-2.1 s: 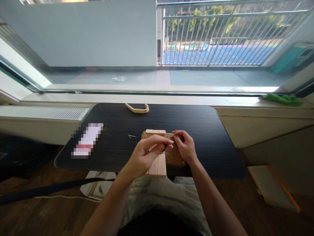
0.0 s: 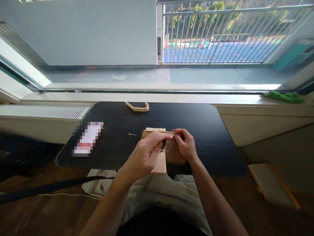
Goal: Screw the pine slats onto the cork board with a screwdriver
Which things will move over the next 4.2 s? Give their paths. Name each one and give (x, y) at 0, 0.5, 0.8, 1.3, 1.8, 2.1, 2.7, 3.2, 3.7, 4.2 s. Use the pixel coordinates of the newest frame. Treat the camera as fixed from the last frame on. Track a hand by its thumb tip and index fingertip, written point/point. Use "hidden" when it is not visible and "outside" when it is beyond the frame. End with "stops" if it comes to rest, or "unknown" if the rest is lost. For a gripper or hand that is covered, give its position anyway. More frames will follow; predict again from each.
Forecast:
left hand: (162, 143)/(174, 140) (166, 146)/(170, 137) (166, 146)/(166, 135) (162, 145)/(166, 139) (160, 144)/(167, 139) (160, 144)/(170, 138) (170, 147)/(162, 140) (167, 146)/(168, 142) (165, 142)/(173, 144) (170, 140)/(165, 133)

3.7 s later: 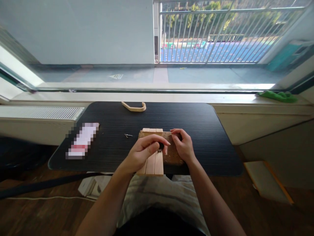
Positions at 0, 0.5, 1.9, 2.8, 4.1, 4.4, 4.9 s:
small black screwdriver: (161, 146) (160, 139) (161, 144) (159, 144) (160, 142) stops
left hand: (161, 143)/(170, 145) (167, 140)/(161, 134) (162, 142)/(168, 143) (163, 148)/(162, 141) (168, 148)/(159, 142) (164, 145)/(161, 141) (161, 144)/(163, 144)

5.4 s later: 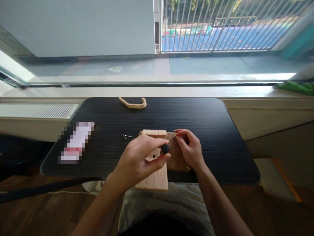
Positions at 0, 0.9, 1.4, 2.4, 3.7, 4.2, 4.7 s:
small black screwdriver: (165, 149) (166, 150) (165, 149) (163, 150) (164, 147) (160, 146) (165, 150)
left hand: (166, 154)/(169, 144) (167, 151)/(173, 154) (170, 152)/(175, 151) (168, 154)/(170, 145) (170, 152)/(163, 146) (160, 149)/(161, 142) (167, 149)/(174, 150)

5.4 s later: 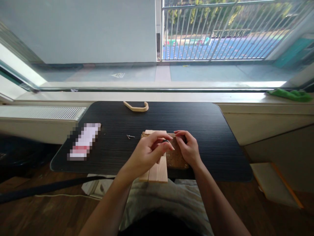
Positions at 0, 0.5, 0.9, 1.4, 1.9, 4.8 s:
small black screwdriver: (165, 143) (163, 143) (166, 146) (170, 155) (163, 151) (158, 147)
left hand: (171, 142)/(172, 141) (168, 144)/(168, 143) (170, 145)/(172, 149) (177, 154)/(176, 162) (173, 143)/(175, 144) (161, 146)/(165, 143)

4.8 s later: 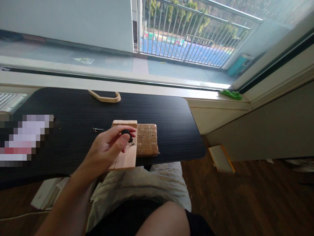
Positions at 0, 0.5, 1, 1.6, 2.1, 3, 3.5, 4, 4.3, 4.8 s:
small black screwdriver: (126, 136) (126, 136) (132, 134) (128, 135) (128, 133) (135, 133) (134, 135) (133, 136) (132, 137) (129, 140)
left hand: (129, 134)/(135, 132) (127, 134)/(129, 132) (137, 138)/(132, 134) (131, 137)/(132, 133) (129, 135)/(133, 131) (133, 136)/(140, 133) (119, 132)/(120, 125) (123, 134)/(120, 122) stops

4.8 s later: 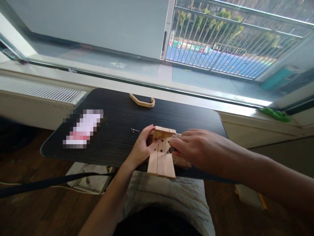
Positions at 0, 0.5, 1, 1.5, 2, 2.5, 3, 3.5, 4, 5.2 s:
small black screwdriver: (172, 149) (175, 146) (175, 146) (174, 149) (172, 147) (169, 143) hidden hidden hidden hidden
left hand: (157, 139)/(156, 127) (157, 140)/(156, 128) (157, 140)/(156, 128) (156, 140)/(156, 128) (156, 139)/(155, 128) (168, 141)/(163, 141) (182, 140)/(167, 142) (174, 132)/(166, 137) (176, 141)/(173, 146) (178, 144)/(175, 141)
right hand: (177, 151)/(180, 156) (178, 146)/(183, 143) (176, 145)/(185, 145) (180, 150)/(183, 154) (175, 150)/(181, 149) (168, 150)/(174, 148) (183, 142)/(181, 144) (175, 138)/(175, 135) (179, 140)/(176, 135) (178, 140)/(176, 135)

